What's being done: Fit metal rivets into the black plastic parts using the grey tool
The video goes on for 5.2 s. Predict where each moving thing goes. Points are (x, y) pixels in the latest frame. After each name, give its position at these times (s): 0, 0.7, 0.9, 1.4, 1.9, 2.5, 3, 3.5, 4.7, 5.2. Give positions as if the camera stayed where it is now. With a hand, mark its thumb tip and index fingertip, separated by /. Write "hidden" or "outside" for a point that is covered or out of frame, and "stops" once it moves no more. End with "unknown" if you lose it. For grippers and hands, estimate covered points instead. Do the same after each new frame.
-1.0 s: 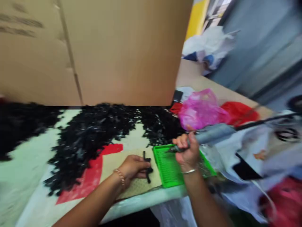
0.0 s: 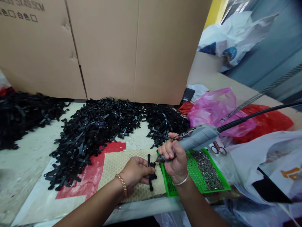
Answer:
grey electric screwdriver: (193, 140) (192, 140) (192, 141) (190, 142) (188, 143) (182, 141) (179, 139) (226, 147) (195, 151) (194, 151)
right hand: (174, 142)/(169, 136) (172, 142)/(169, 137) (172, 142)/(169, 138) (169, 143)/(166, 139) (167, 145)/(165, 140) (161, 145)/(159, 143) (160, 144)/(159, 145) (194, 145)/(192, 137) (177, 151)/(176, 147) (177, 152)/(176, 146)

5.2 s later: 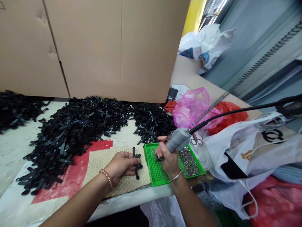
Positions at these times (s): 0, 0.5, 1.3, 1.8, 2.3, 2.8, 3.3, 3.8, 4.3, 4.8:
grey electric screwdriver: (175, 142) (175, 142) (189, 141) (169, 143) (170, 144) (170, 146) (162, 149) (191, 140) (178, 141) (177, 141)
left hand: (145, 161)/(134, 162) (145, 160)/(136, 162) (142, 161)/(136, 161) (141, 161)/(134, 161) (141, 161)/(134, 162) (141, 160)/(134, 162) (138, 161)/(133, 162) (144, 162)/(136, 163) (139, 168)/(137, 163) (141, 167)/(138, 162)
right hand: (160, 143)/(160, 139) (160, 144)/(160, 140) (170, 140)/(169, 136) (152, 145)/(150, 140) (152, 146)/(150, 141) (150, 148)/(149, 144) (141, 156)/(141, 154) (173, 139)/(172, 133) (164, 141)/(163, 138) (161, 142)/(161, 139)

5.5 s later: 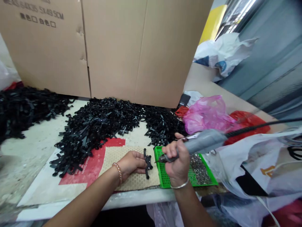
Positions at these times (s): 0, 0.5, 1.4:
grey electric screwdriver: (198, 143) (180, 142) (180, 144)
right hand: (181, 141)/(178, 136) (164, 140)/(163, 137) (163, 143)/(163, 136)

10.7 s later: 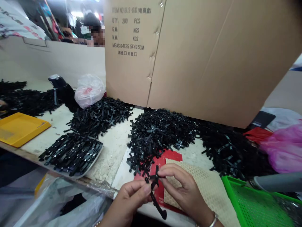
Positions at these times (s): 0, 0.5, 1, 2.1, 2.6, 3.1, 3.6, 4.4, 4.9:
long black plastic link: (155, 199) outside outside outside (172, 226) (172, 218) (174, 213) (159, 194) (174, 198)
X-shaped black plastic piece: (156, 178) (179, 215) (182, 210) (175, 195) (172, 193) (173, 188) (173, 185) (164, 184) (175, 192)
left hand: (151, 185)/(155, 190) (174, 222)/(175, 226) (184, 226)/(183, 226) (180, 217)/outside (179, 213)/(178, 222) (181, 207)/(176, 215) (182, 201)/(177, 203) (165, 186)/(152, 174) (183, 200)/(178, 195)
right hand: (164, 179)/(160, 178) (181, 206)/(174, 208) (197, 217)/(178, 181) (178, 198)/(167, 178) (176, 194)/(165, 177) (174, 193)/(167, 175) (176, 189)/(167, 173) (171, 188)/(167, 184) (180, 206)/(174, 195)

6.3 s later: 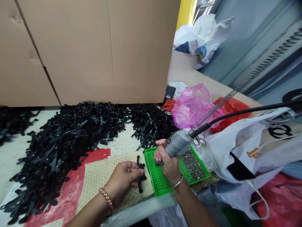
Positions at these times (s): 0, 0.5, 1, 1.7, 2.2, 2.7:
grey electric screwdriver: (176, 145) (173, 146) (173, 147) (171, 148) (175, 143) (168, 143)
right hand: (159, 148)/(158, 144) (157, 147)/(156, 144) (157, 148)/(157, 144) (155, 149)/(155, 147) (160, 141)/(156, 136) (153, 142)/(150, 139)

